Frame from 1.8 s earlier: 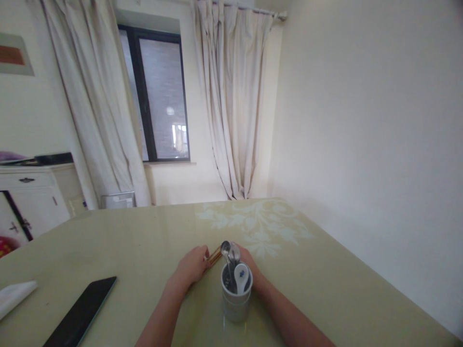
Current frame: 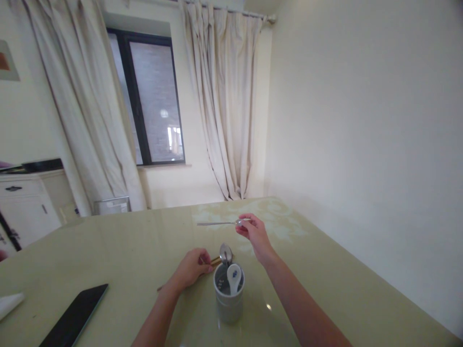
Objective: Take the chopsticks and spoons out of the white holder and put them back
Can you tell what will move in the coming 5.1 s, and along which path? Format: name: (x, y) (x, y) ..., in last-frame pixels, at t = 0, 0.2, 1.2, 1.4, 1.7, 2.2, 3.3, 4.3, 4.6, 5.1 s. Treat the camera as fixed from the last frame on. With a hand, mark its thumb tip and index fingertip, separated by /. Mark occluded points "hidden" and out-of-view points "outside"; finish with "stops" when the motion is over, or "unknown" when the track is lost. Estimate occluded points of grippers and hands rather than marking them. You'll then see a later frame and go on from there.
white ceramic soup spoon: (234, 278) (234, 278) (234, 278) (234, 278) (234, 278) (234, 278) (234, 278) (236, 264) (232, 228) (194, 244)
long metal spoon: (223, 223) (223, 229) (225, 234) (223, 233) (213, 239) (205, 254) (202, 267) stops
long metal spoon: (226, 263) (226, 263) (226, 263) (226, 263) (226, 263) (227, 261) (200, 236) (196, 259) stops
left hand: (211, 268)/(209, 265) (214, 267)/(212, 266) (221, 264)/(228, 252) (223, 262)/(231, 255) (212, 241)/(218, 239) (197, 257)/(205, 256) (201, 235)/(204, 240) (198, 241)/(202, 241) (229, 236)/(235, 225) (187, 250)/(195, 246)
right hand: (240, 219)/(241, 218) (238, 226)/(239, 225) (236, 235)/(237, 233) (236, 232)/(236, 231) (227, 233)/(224, 232) (218, 249)/(220, 245) (227, 237)/(230, 228) (243, 246)/(239, 249) (234, 220)/(231, 218) (250, 258)/(246, 259)

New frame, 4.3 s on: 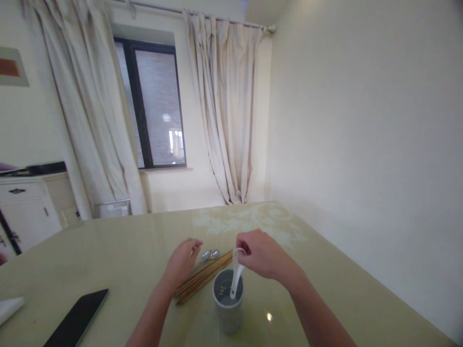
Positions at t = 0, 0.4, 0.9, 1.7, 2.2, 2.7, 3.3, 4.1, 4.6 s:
white cylindrical utensil holder: (229, 303) (229, 303) (229, 303) (229, 303) (235, 294) (225, 287) (223, 282) (213, 278) (213, 276)
white ceramic soup spoon: (237, 271) (231, 235) (193, 250) (195, 261) (200, 284) stops
left hand: (198, 247)/(202, 247) (230, 242)/(235, 231) (187, 256)/(195, 252) (196, 235)/(205, 233) (229, 318)/(227, 278) (201, 289)/(210, 271) (188, 287)/(200, 272) (192, 276)/(202, 259) (194, 269)/(197, 254)
right hand: (243, 252)/(239, 256) (235, 226)/(231, 224) (250, 265)/(246, 266) (249, 262)/(243, 271) (250, 290)/(236, 271) (225, 300)/(230, 266) (230, 301)/(230, 267) (215, 316)/(225, 257) (213, 305)/(219, 263)

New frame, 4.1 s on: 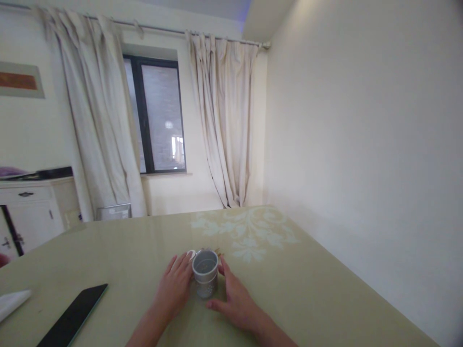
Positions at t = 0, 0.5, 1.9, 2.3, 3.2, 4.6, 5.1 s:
white cylindrical utensil holder: (205, 274) (206, 273) (218, 324) (218, 319) stops
wooden chopstick: hidden hidden hidden hidden (225, 272) (216, 283) (216, 283)
wooden chopstick: hidden hidden hidden hidden hidden (215, 253) (237, 243)
left hand: (187, 274)/(197, 259) (190, 268)/(193, 254) (196, 297)/(199, 301) unknown
right hand: (206, 309)/(218, 256) (205, 301)/(213, 262) outside/(209, 310) (235, 323)/(221, 294) (228, 269)/(225, 275) (221, 237)/(221, 243) (239, 219)/(241, 227)

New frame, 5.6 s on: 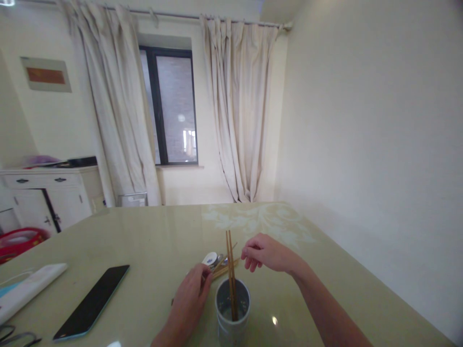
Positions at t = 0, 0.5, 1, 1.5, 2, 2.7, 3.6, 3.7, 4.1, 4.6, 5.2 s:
wooden chopstick: (214, 268) (223, 253) (262, 227) (233, 277) stops
wooden chopstick: hidden hidden hidden (212, 273) (234, 233) (233, 277) stops
wooden chopstick: hidden hidden hidden hidden hidden (214, 274) (243, 236) (259, 225) (234, 274) stops
wooden chopstick: hidden hidden hidden hidden hidden hidden (214, 274) (214, 274) (202, 285) (229, 249) (251, 220)
left hand: (212, 274)/(213, 280) (213, 274)/(217, 265) (206, 282)/(208, 287) (207, 275)/(206, 281) (227, 240)/(227, 246) (209, 279)/(213, 277) (226, 254)/(226, 260) (217, 264)/(217, 267) (218, 264)/(216, 268) (234, 247)/(234, 249) (216, 246)/(216, 251)
right hand: (241, 252)/(241, 263) (230, 238)/(230, 242) (265, 215)/(264, 217) (243, 254)/(244, 267) (241, 222)/(236, 225) (242, 236)/(237, 236) (245, 224)/(245, 231) (261, 210)/(260, 218) (242, 230)/(239, 234) (235, 237)/(232, 237) (253, 215)/(253, 215)

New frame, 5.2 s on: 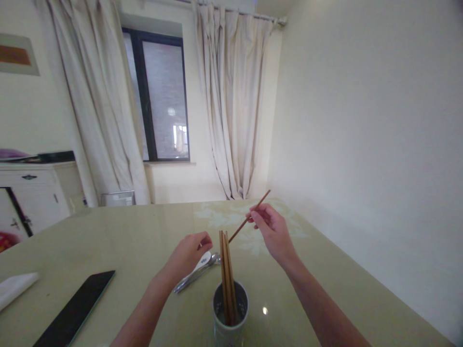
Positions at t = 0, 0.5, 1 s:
wooden chopstick: (248, 218) (241, 255) (233, 276)
left hand: (211, 245)/(210, 250) (202, 267)/(202, 266) (203, 265)/(202, 268)
right hand: (250, 213)/(250, 213) (238, 234)/(242, 241) (236, 244)/(238, 262)

